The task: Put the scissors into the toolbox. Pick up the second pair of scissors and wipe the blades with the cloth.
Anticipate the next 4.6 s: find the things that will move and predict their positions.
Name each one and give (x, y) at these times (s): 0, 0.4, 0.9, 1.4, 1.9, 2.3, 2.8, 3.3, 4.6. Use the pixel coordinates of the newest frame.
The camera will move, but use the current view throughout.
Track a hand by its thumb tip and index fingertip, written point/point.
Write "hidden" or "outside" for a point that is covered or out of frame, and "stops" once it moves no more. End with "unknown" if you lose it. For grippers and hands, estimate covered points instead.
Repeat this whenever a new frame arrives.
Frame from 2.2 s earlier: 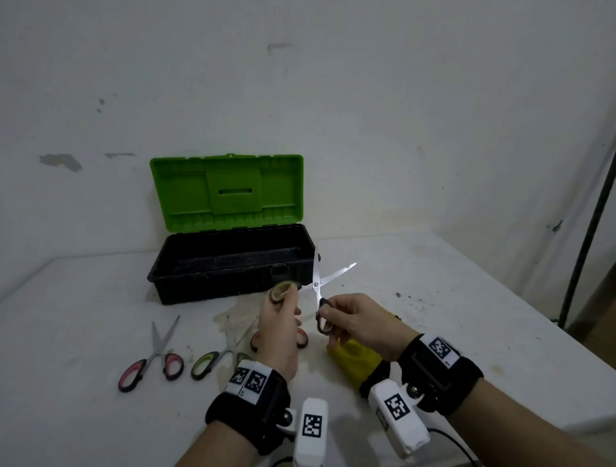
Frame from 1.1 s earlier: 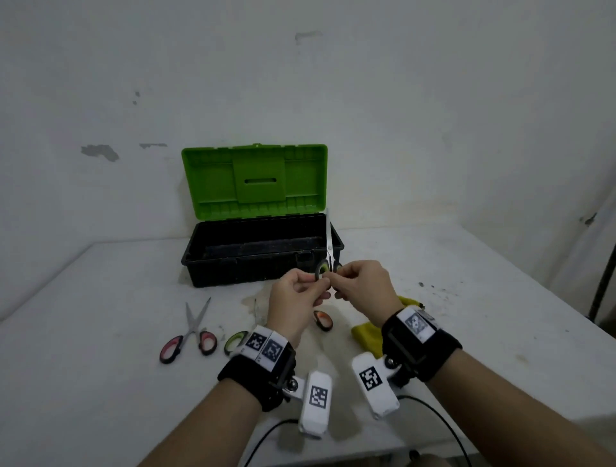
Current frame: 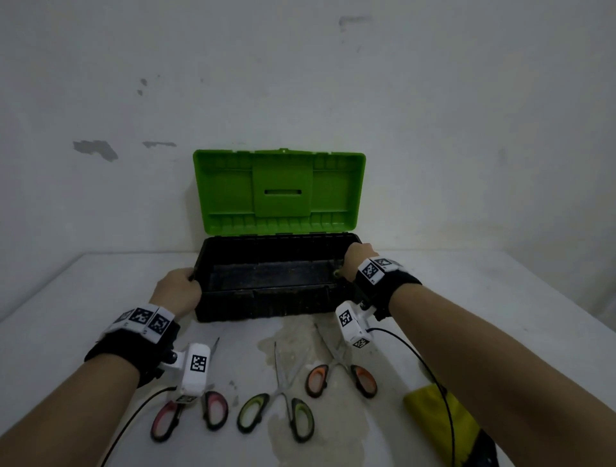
orange-and-black handled scissors: (338, 361) (338, 361) (338, 361) (338, 361) (338, 361) (335, 357) (346, 344) (361, 353) (372, 363)
yellow and black cloth: (445, 422) (445, 422) (445, 422) (445, 422) (450, 425) (454, 412) (450, 403) (449, 403) (426, 409)
left hand: (191, 287)/(204, 289) (188, 285)/(202, 285) (206, 270)/(197, 259) (341, 357)/(340, 357) (325, 373)/(319, 377) (333, 371)/(320, 378) (345, 361)/(351, 362) (362, 360)/(368, 376) (388, 373)/(376, 391)
right hand: (337, 270)/(350, 267) (340, 284)/(349, 280) (348, 258)/(358, 264) (444, 367)/(436, 355) (441, 403)/(439, 390) (449, 360)/(445, 363) (432, 352)/(423, 352) (440, 368)/(414, 337) (391, 385)/(381, 368)

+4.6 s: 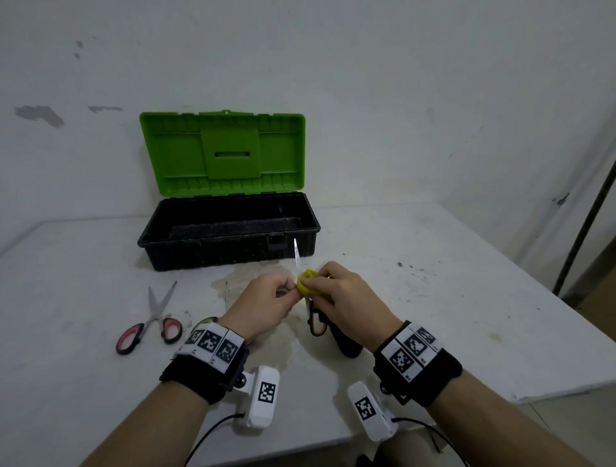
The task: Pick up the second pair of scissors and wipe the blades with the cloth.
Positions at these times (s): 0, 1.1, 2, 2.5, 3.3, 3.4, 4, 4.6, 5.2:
orange-and-black handled scissors: (302, 287) (306, 289) (301, 287) (304, 294) (309, 292) (310, 291) (290, 274) (288, 278) (294, 279)
yellow and black cloth: (322, 300) (333, 307) (348, 295) (352, 306) (344, 303) (345, 303) (336, 309) (317, 308) (324, 306)
left hand: (307, 287)/(296, 300) (308, 287)/(300, 299) (298, 291)/(294, 299) (304, 296)/(297, 308) (302, 306)/(307, 298) (301, 303)/(308, 294) (287, 259)/(291, 265) (286, 258)/(293, 280) (291, 260)/(292, 283)
right hand: (305, 292)/(300, 283) (319, 279)/(313, 276) (342, 264)/(333, 257) (341, 273)/(332, 267) (334, 277)/(326, 273) (335, 276)/(328, 274) (325, 274)/(321, 273) (309, 284)/(306, 280) (316, 278)/(313, 275)

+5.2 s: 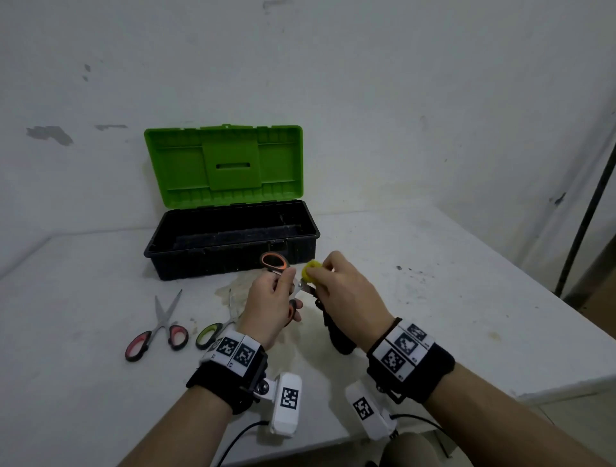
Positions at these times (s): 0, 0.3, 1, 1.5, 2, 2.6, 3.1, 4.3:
yellow and black cloth: (323, 308) (330, 298) (320, 318) (320, 315) (348, 288) (330, 305) (310, 312) (320, 320)
left hand: (291, 265)/(293, 288) (285, 262)/(289, 281) (294, 263)/(299, 283) (289, 259)/(294, 276) (285, 263)/(290, 280) (276, 258)/(290, 270) (277, 262)/(295, 274) (265, 265)/(286, 272)
right hand: (315, 282)/(312, 279) (319, 257)/(319, 258) (308, 297)/(308, 292) (312, 294)/(312, 290) (338, 242)/(336, 250) (322, 266)/(318, 269) (303, 300)/(302, 297) (309, 293)/(313, 298)

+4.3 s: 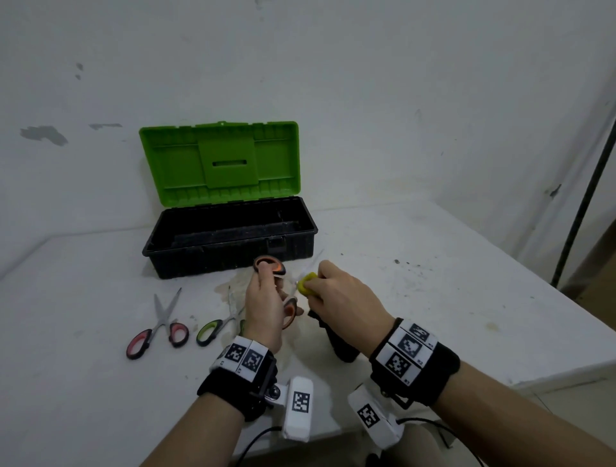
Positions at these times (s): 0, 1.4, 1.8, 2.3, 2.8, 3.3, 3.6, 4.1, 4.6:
orange-and-black handled scissors: (291, 289) (303, 283) (308, 285) (299, 289) (289, 286) (302, 285) (294, 263) (296, 278) (307, 291)
yellow and black cloth: (320, 314) (314, 300) (323, 296) (329, 313) (326, 314) (336, 316) (348, 310) (342, 320) (344, 323)
left hand: (264, 261)/(285, 267) (275, 262)/(296, 273) (284, 259)/(305, 268) (269, 259)/(291, 269) (297, 276)/(296, 287) (300, 271)/(309, 280) (292, 274)/(293, 271) (298, 288)/(291, 287) (305, 293)/(304, 294)
right hand: (308, 288)/(312, 293) (313, 304)/(309, 301) (315, 291)/(314, 288) (315, 296)/(315, 294) (312, 295)/(313, 296) (321, 292)/(317, 292) (336, 271)/(334, 270) (330, 294)/(322, 284) (331, 295)/(329, 289)

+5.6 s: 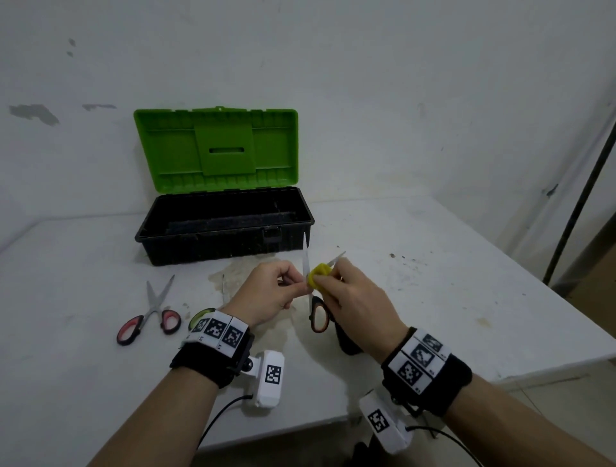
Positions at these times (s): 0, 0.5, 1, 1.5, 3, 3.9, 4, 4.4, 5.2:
orange-and-black handled scissors: (310, 283) (311, 286) (307, 289) (309, 291) (289, 271) (299, 275) (295, 273) (297, 273) (300, 273)
yellow and black cloth: (325, 289) (328, 298) (330, 297) (343, 306) (340, 304) (334, 280) (320, 300) (339, 282) (329, 299)
left hand: (310, 286)/(300, 287) (313, 286)/(303, 287) (310, 291)/(300, 292) (312, 295)/(301, 295) (290, 258)/(291, 264) (292, 257)/(294, 267) (296, 255)/(297, 266) (290, 256)/(292, 268) (300, 257)/(300, 267)
right hand: (322, 294)/(319, 285) (326, 290)/(320, 284) (326, 297)/(321, 286) (333, 282)/(325, 277) (330, 273)/(329, 275) (330, 255)/(328, 255) (313, 281)/(313, 279) (335, 252)/(333, 256) (323, 270)/(319, 266)

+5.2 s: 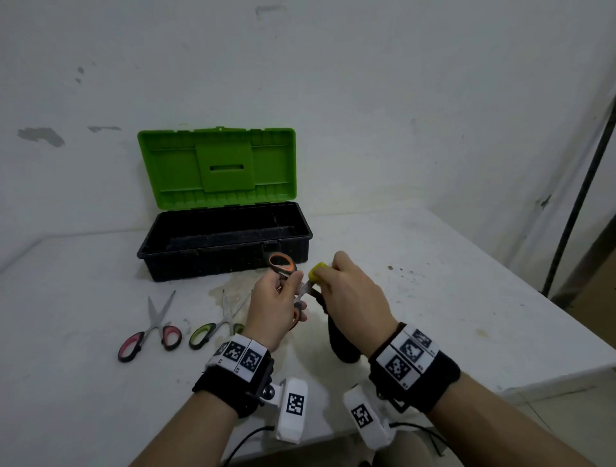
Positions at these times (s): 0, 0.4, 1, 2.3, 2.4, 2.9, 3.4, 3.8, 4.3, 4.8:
orange-and-black handled scissors: (299, 287) (294, 284) (294, 284) (289, 291) (291, 291) (296, 290) (298, 288) (300, 288) (287, 273) (288, 271)
yellow and black cloth: (327, 312) (322, 323) (323, 323) (314, 317) (320, 318) (321, 325) (333, 320) (324, 320) (367, 322) (361, 303)
left hand: (298, 271)/(299, 281) (297, 267)/(299, 280) (297, 267)/(297, 283) (276, 265)/(295, 278) (276, 266)/(294, 278) (279, 267)/(297, 281) (278, 267)/(295, 282) (279, 265)/(296, 279) (259, 258)/(279, 273) (261, 257)/(281, 265)
right hand: (321, 283)/(318, 280) (315, 294)/(311, 291) (314, 295)/(308, 291) (303, 293)/(304, 296) (310, 283)/(308, 288) (307, 299)/(304, 300) (328, 296)/(325, 296) (321, 303)/(318, 299) (360, 282)/(363, 297) (350, 278)/(353, 264)

